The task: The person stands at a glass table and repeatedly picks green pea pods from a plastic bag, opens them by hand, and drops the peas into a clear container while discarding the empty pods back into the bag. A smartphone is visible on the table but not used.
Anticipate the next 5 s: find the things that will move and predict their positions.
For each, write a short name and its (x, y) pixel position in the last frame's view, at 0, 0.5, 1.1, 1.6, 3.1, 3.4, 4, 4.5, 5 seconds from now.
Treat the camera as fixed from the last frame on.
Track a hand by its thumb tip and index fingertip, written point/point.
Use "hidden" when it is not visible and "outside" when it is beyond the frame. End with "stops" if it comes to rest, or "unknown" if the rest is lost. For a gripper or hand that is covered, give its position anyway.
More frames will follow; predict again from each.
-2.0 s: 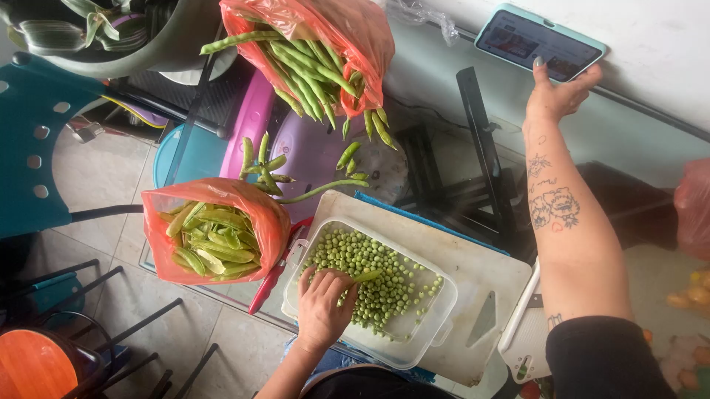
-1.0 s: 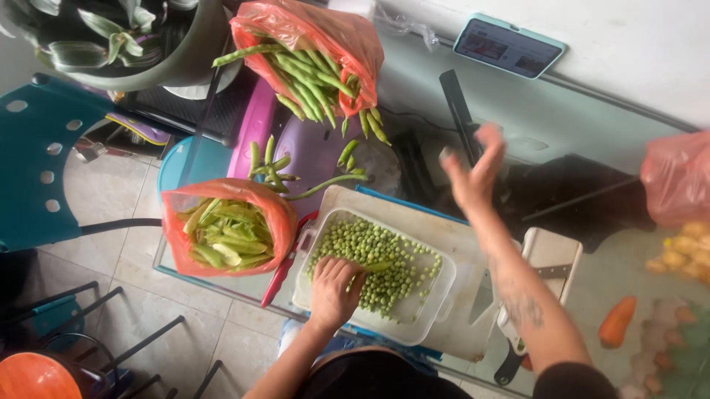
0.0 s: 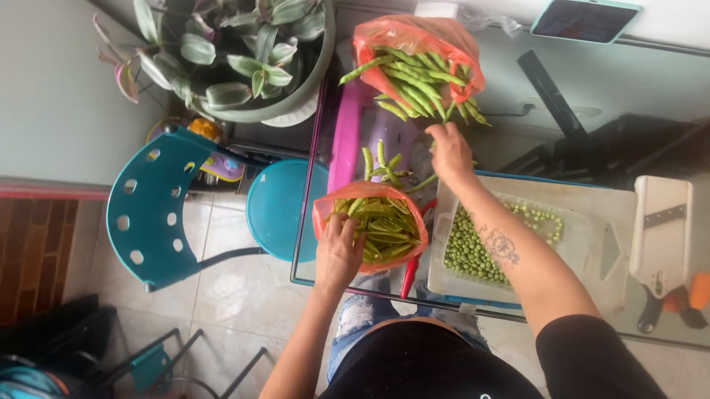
green pea pod: hidden (456, 227) (505, 258) (490, 252) hidden hidden hidden hidden hidden
green pea pod: hidden hidden hidden hidden (436, 203) (502, 245) (503, 250) stops
left hand: (364, 233)/(358, 225) (439, 244)/(444, 221) (504, 275)/(509, 256) (493, 262)/(489, 246) (446, 249)/(432, 211) (503, 264)/(510, 242) (501, 246)/(492, 263) (495, 257)/(488, 258) (498, 261)/(494, 253)
right hand: (434, 149)/(428, 132) (457, 227)/(471, 217) (500, 258)/(508, 255) (481, 270)/(497, 246) (440, 207)/(444, 196) (499, 251)/(505, 245) (504, 258)/(507, 245) (507, 258)/(507, 247) (512, 253)/(506, 244)

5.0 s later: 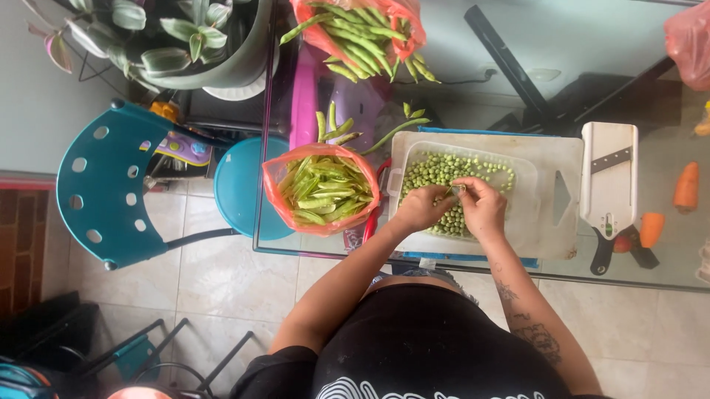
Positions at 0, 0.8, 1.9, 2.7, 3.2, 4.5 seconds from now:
green pea pod: (453, 192) (344, 179) hidden hidden hidden hidden
left hand: (450, 202)/(448, 197) (332, 192)/(340, 179) (405, 192)/(406, 179) (426, 171)/(428, 161) (366, 180)/(368, 166) (453, 200)/(449, 193)
right hand: (462, 192)/(454, 182) (352, 178)/(343, 174) (502, 25)/outside (434, 44)/(416, 24) (345, 112)/(338, 111) (457, 204)/(464, 198)

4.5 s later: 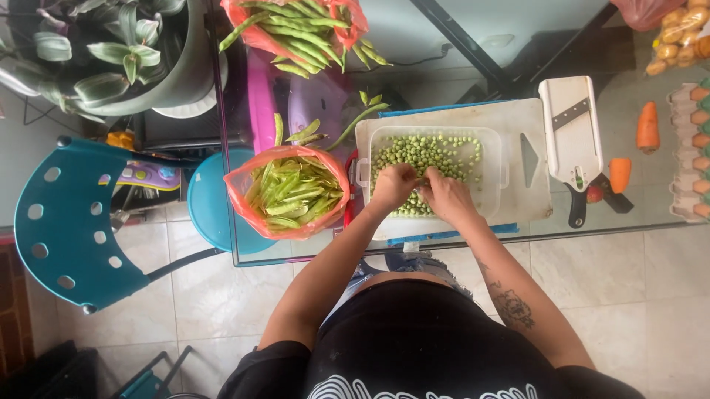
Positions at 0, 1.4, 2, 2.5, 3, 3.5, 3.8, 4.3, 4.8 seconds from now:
green pea pod: (418, 180) hidden hidden hidden hidden hidden hidden (405, 164) (405, 171)
left hand: (419, 183)/(415, 177) (369, 120)/(366, 127) (389, 141)/(383, 136) (389, 143)/(383, 139) (389, 141)/(382, 137) (389, 141)/(382, 137) (390, 139)/(385, 131) (408, 170)/(404, 162) (408, 172)/(402, 173)
right hand: (424, 187)/(429, 180) (394, 69)/(393, 42) outside outside (414, 1)/outside outside (403, 68)/(400, 42) (406, 177)/(404, 159) (403, 181)/(403, 172)

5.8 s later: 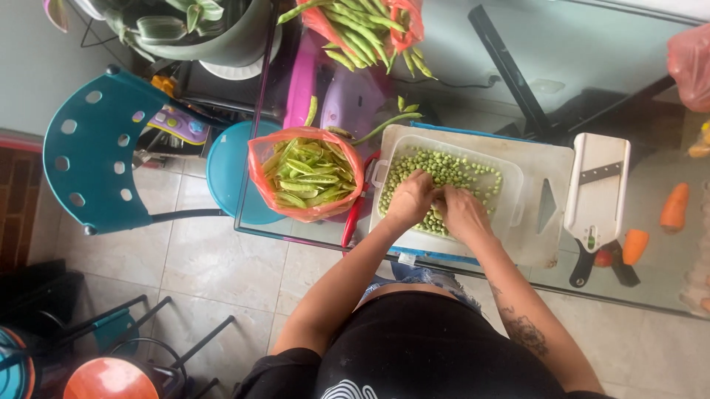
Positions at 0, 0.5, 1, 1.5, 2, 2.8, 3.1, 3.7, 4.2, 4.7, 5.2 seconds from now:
orange plastic bag of empty pea pods: (306, 173) (306, 173) (303, 183) (307, 184) (305, 182) (308, 190) (299, 199) (292, 186) stops
green pea pod: (436, 195) (414, 188) hidden hidden hidden hidden hidden hidden hidden hidden hidden
green pea pod: (311, 111) (311, 111) (311, 111) (311, 111) (311, 111) (311, 111) (319, 133) (461, 179) (452, 187) stops
left hand: (438, 191)/(429, 191) (405, 186)/(400, 182) (260, 176)/(256, 168) (272, 221)/(266, 211) (285, 203)/(290, 194) (296, 235)/(270, 189) (323, 224)/(304, 205) (445, 194)/(447, 188) (445, 195)/(451, 187) (446, 201)/(443, 193) (448, 207)/(442, 202)
right hand: (439, 201)/(443, 196) (425, 193)/(431, 189) (318, 176)/(293, 168) (310, 165)/(295, 161) (404, 177)/(396, 169) (318, 115)/(315, 113) (318, 130)/(316, 126) (455, 179)/(461, 167) (451, 189)/(457, 189) (449, 192)/(450, 185) (453, 196)/(449, 189)

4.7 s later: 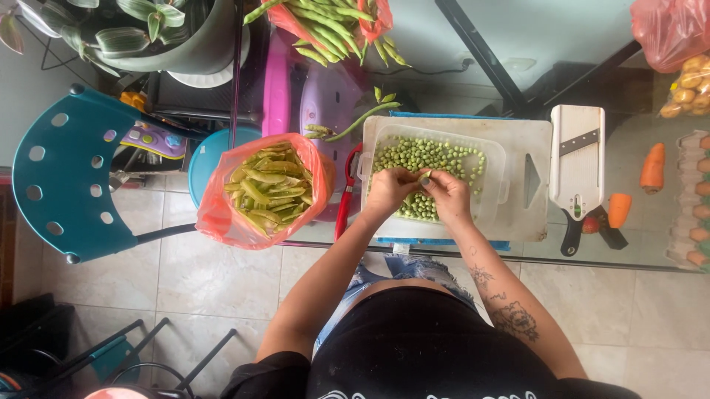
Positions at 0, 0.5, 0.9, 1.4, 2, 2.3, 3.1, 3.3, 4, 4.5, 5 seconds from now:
left hand: (420, 188)/(416, 180) (424, 194)/(417, 189) (424, 195)/(417, 188) (423, 195)/(417, 192) (420, 195)/(416, 191) (426, 194)/(427, 179) (431, 188)/(419, 186) (430, 187)/(424, 183) (429, 179)/(414, 185) (413, 184)/(409, 184) (277, 186)/(282, 182)
right hand: (422, 179)/(422, 172) (425, 182)/(421, 176) (426, 183)/(423, 177) (424, 183)/(424, 177) (422, 185)/(428, 182) (429, 182)/(433, 181) (436, 174)/(443, 175) (443, 171)/(445, 172) (440, 159)/(444, 157) (417, 192)/(431, 163) (329, 185)/(319, 158)

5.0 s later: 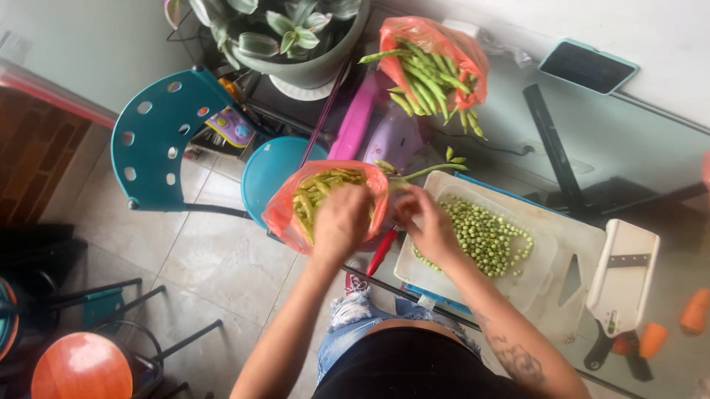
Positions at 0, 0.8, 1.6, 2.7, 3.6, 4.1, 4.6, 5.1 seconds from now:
orange plastic bag of empty pea pods: (326, 204) (329, 210) (329, 214) (342, 195) stops
green pea pod: hidden hidden (392, 147) (480, 257) (474, 261) (468, 264) stops
left hand: (363, 201)/(370, 199) (331, 231)/(319, 207) (345, 203)/(334, 189) (471, 266)/(479, 257) (471, 272)/(474, 259) (463, 273)/(460, 259) (471, 262)/(465, 256) (466, 264)/(459, 256)
right hand: (399, 216)/(402, 190) (387, 175)/(380, 158) (395, 156)/(394, 144) (482, 255)/(490, 252) (469, 260)/(476, 258) (460, 270)/(467, 266) (469, 269)/(474, 261) (467, 267)/(478, 270)

